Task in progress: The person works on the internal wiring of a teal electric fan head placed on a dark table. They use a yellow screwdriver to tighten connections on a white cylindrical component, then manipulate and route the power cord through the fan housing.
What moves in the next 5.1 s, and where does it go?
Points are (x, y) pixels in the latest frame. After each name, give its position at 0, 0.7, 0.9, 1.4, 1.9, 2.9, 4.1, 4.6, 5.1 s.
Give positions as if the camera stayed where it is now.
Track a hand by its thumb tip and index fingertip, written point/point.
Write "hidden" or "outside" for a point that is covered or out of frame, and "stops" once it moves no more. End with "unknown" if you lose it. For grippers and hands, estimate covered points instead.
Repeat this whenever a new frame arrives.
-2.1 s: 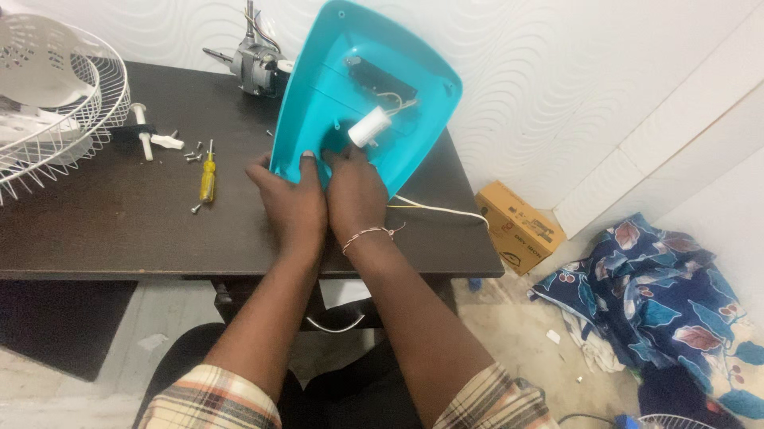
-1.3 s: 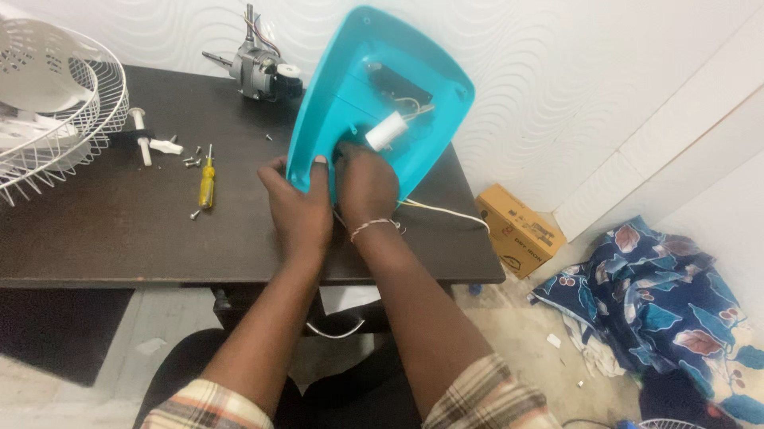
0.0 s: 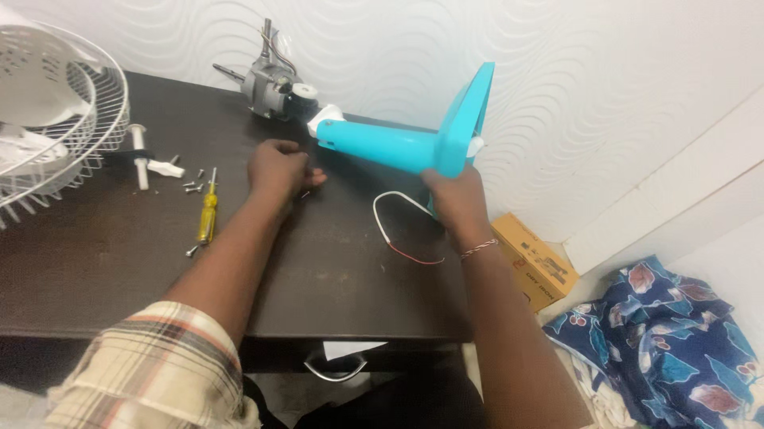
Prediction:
teal fan base with stand: (430, 143) (461, 139) (468, 133) (475, 129) (472, 123) (475, 127) (477, 127) (482, 122) (485, 120)
yellow screwdriver: (208, 213) (208, 213) (208, 213) (208, 213) (225, 194) (335, 157) (338, 150) (334, 142) (322, 123)
left hand: (305, 158)/(299, 145) (344, 152)/(342, 150) (352, 152)/(350, 147) (348, 130)/(343, 133) (250, 215)/(200, 199) (339, 174)/(324, 165) (340, 164)/(338, 154) (336, 159)/(336, 150) (334, 144)/(342, 124)
right hand: (427, 172)/(430, 170) (486, 149)/(486, 148) (493, 141)/(491, 136) (498, 130)/(508, 130) (495, 124)/(509, 125) (494, 132)/(519, 129) (497, 133)/(521, 124) (503, 124)/(539, 111) (516, 119)/(544, 107)

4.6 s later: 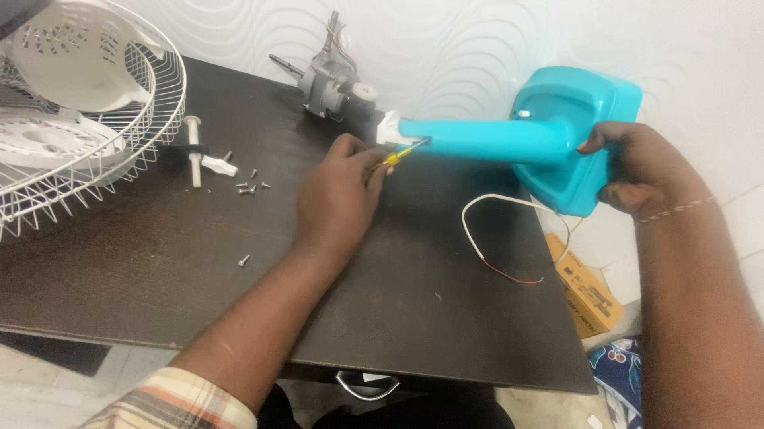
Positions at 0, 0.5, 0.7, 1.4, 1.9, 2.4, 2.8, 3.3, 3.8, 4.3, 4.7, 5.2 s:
yellow screwdriver: (394, 157) (394, 143) (390, 138) (384, 141) (377, 137) (378, 139) (381, 144) (377, 156) (387, 159) (399, 163) hidden hidden
left hand: (385, 171)/(385, 159) (390, 157)/(401, 136) (390, 149)/(389, 128) (380, 151)/(372, 136) (370, 145)/(363, 131) (370, 148)/(363, 136) (367, 153)/(366, 136) (370, 161)/(362, 151) (383, 174)/(387, 153) (413, 163)/(406, 158) (414, 172)/(417, 166) (409, 167)/(403, 161)
right hand: (574, 148)/(607, 133) (588, 143)/(614, 129) (587, 142)/(616, 127) (585, 136)/(609, 120) (586, 136)/(620, 120) (588, 137)/(623, 121) (576, 140)/(613, 121) (575, 138)/(601, 121) (574, 136)/(593, 119) (575, 141)/(594, 125) (573, 143)/(592, 125) (568, 142)/(586, 125)

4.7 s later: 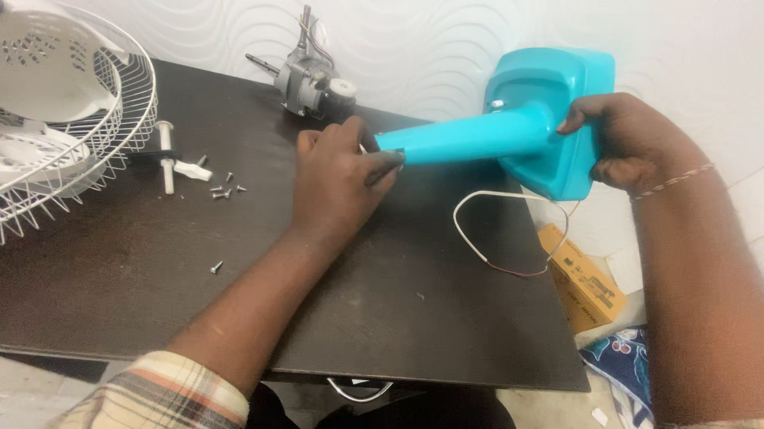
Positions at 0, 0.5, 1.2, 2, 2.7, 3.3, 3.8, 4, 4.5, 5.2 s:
teal fan base with stand: (517, 129) (516, 129) (508, 142) (486, 153) (475, 151) (474, 145) (523, 140) (521, 141) (474, 137) (436, 158)
yellow screwdriver: hidden hidden (336, 189) (308, 193) (320, 187) (301, 199) (278, 215) stops
white power cord: (466, 199) (466, 199) (466, 199) (466, 199) (466, 199) (466, 199) (466, 199) (466, 199) (466, 199) (508, 322)
left hand: (395, 168)/(398, 161) (391, 163)/(383, 157) (322, 182)/(311, 175) (312, 181)/(300, 176) (312, 184)/(306, 172) (337, 169)/(325, 125) (397, 190)/(392, 110) (394, 189)/(387, 117) (406, 184)/(382, 138) (390, 262)/(401, 228)
right hand: (559, 130)/(582, 110) (554, 129)/(575, 110) (539, 161)/(545, 148) (495, 215)/(519, 206) (471, 215)/(509, 231) (495, 204)/(500, 202) (570, 195)/(554, 196) (569, 193)/(554, 196) (484, 189)/(490, 202) (397, 256)/(397, 240)

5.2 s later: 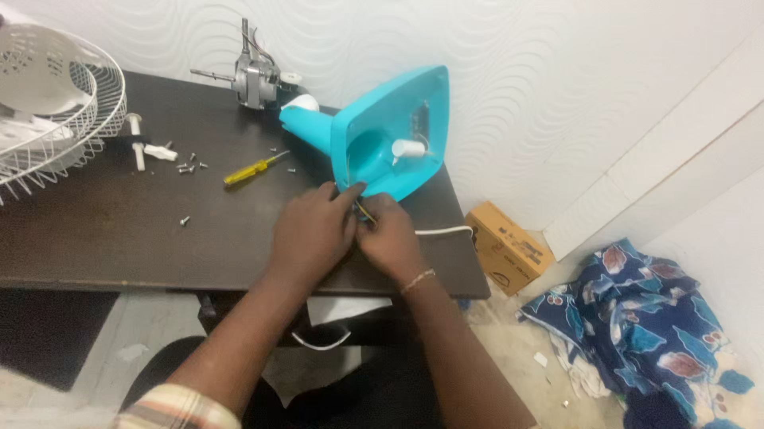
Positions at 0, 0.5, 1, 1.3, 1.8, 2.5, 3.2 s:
teal fan base with stand: (382, 133) (377, 135) (382, 136) (378, 135) (375, 139) (371, 140) (364, 140)
white power cord: (432, 231) (446, 231) (424, 225) (390, 230) (426, 230) (429, 235) (434, 236)
left hand: (351, 214)/(358, 187) (349, 203)/(337, 199) (343, 189)/(334, 187) (337, 189)/(335, 175) (320, 189)/(322, 172) (307, 185)/(304, 173) (318, 162)/(280, 146)
right hand: (360, 219)/(360, 207) (379, 217)/(377, 193) (451, 235)/(452, 228) (353, 221)/(356, 205) (335, 203)/(344, 186) (336, 182)/(341, 180) (341, 195)/(328, 183)

